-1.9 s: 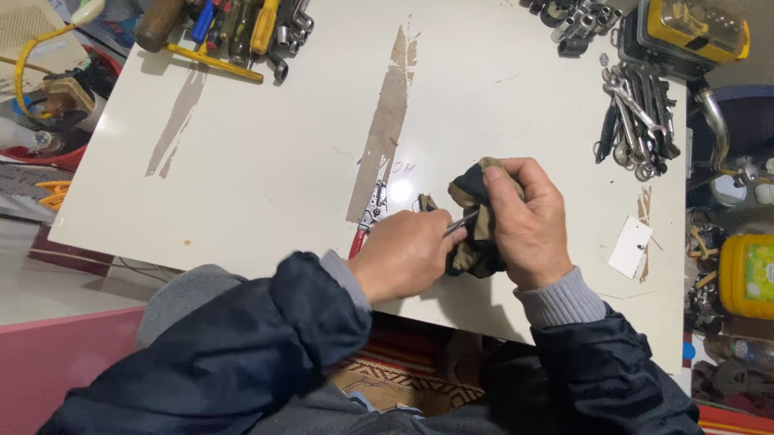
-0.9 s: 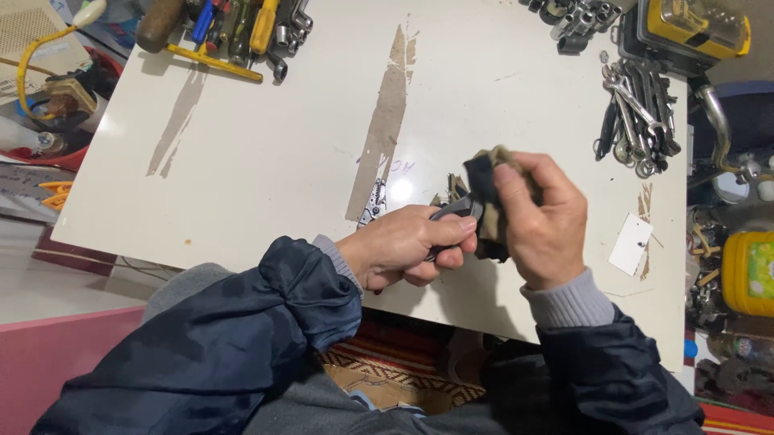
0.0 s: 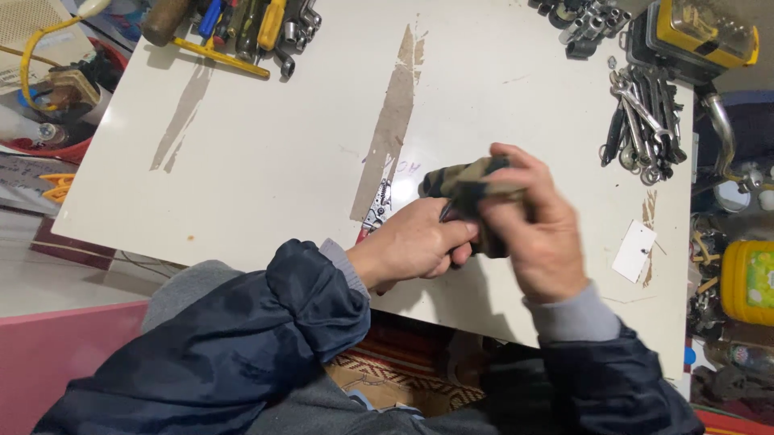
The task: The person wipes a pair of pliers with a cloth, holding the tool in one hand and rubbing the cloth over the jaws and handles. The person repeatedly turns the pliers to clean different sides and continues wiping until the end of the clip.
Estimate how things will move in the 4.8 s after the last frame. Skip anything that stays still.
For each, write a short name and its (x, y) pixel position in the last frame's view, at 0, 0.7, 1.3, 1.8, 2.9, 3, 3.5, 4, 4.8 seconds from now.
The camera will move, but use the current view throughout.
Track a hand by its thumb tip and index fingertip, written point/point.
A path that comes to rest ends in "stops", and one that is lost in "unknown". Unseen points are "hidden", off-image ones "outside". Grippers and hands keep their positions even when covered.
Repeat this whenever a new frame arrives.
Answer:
dark metal pliers: (452, 215) (448, 218) (465, 209) (450, 213) (462, 194) (459, 194) (404, 163) (430, 170) (445, 196)
camouflage cloth: (478, 193) (475, 196) (502, 200) (474, 190) (479, 235) (474, 240) (479, 226) (434, 250) (520, 145)
left hand: (482, 225)/(468, 257) (478, 217)/(476, 234) (488, 209)/(479, 218) (473, 226)/(475, 218) (475, 210)/(477, 188) (479, 205)/(476, 186) (410, 134)/(430, 164) (412, 140)/(459, 169) (436, 167)/(461, 204)
right hand: (482, 197)/(485, 179) (476, 199)/(483, 185) (504, 182)/(524, 183) (469, 203)/(478, 193) (492, 182)/(489, 173) (484, 186)/(479, 181) (511, 177)/(516, 174) (435, 261)/(425, 234) (510, 160)/(527, 136)

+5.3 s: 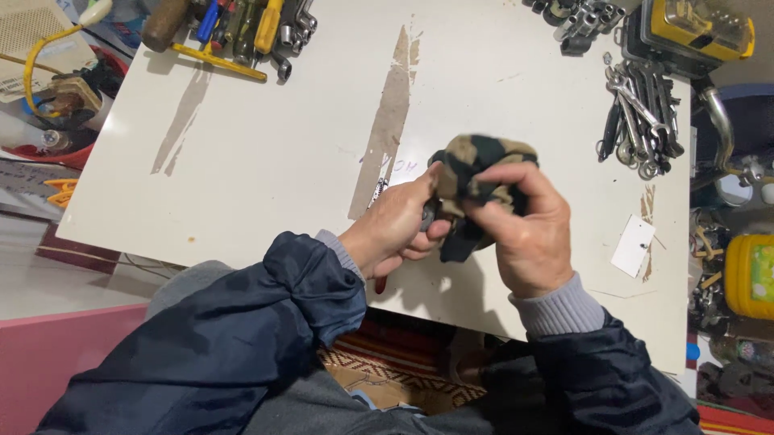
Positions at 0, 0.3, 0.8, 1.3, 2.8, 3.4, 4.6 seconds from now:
dark metal pliers: (434, 205) (445, 193) (438, 194) (452, 183) (468, 193) (462, 191) (457, 181)
camouflage cloth: (478, 184) (520, 163) (478, 185) (528, 164) (527, 167) (501, 186) (527, 178)
left hand: (440, 159)/(453, 200) (430, 165)/(454, 196) (466, 196)/(464, 181) (449, 193)/(456, 173) (465, 210)/(472, 211) (455, 196)/(457, 212) (449, 203)/(462, 180)
right hand: (460, 202)/(478, 173) (540, 157)/(557, 141) (467, 193)/(483, 168) (542, 153)/(586, 120) (529, 147)/(568, 122) (511, 157)/(518, 142) (557, 150)/(569, 128)

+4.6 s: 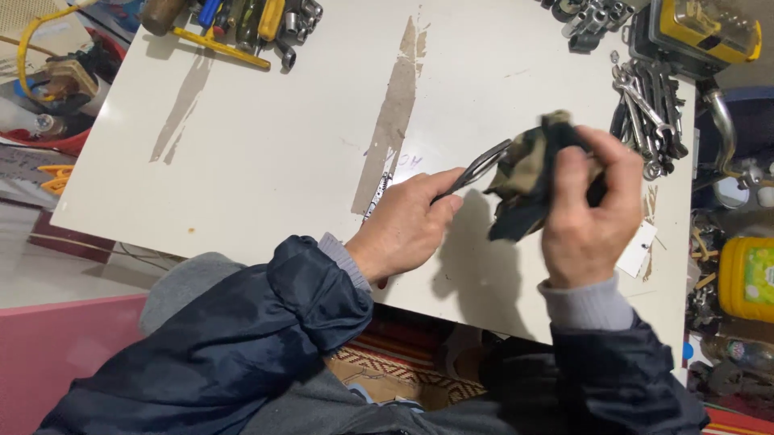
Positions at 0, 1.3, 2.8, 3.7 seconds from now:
dark metal pliers: (466, 176) (448, 179) (461, 178) (436, 171)
camouflage cloth: (538, 175) (475, 198) (516, 167) (443, 199)
left hand: (458, 199)/(470, 175) (439, 180)/(451, 189) (454, 167)/(474, 158) (414, 178)/(443, 166)
right hand: (571, 147)/(583, 126) (462, 190)/(489, 151) (549, 145)/(552, 129) (435, 194)/(433, 175)

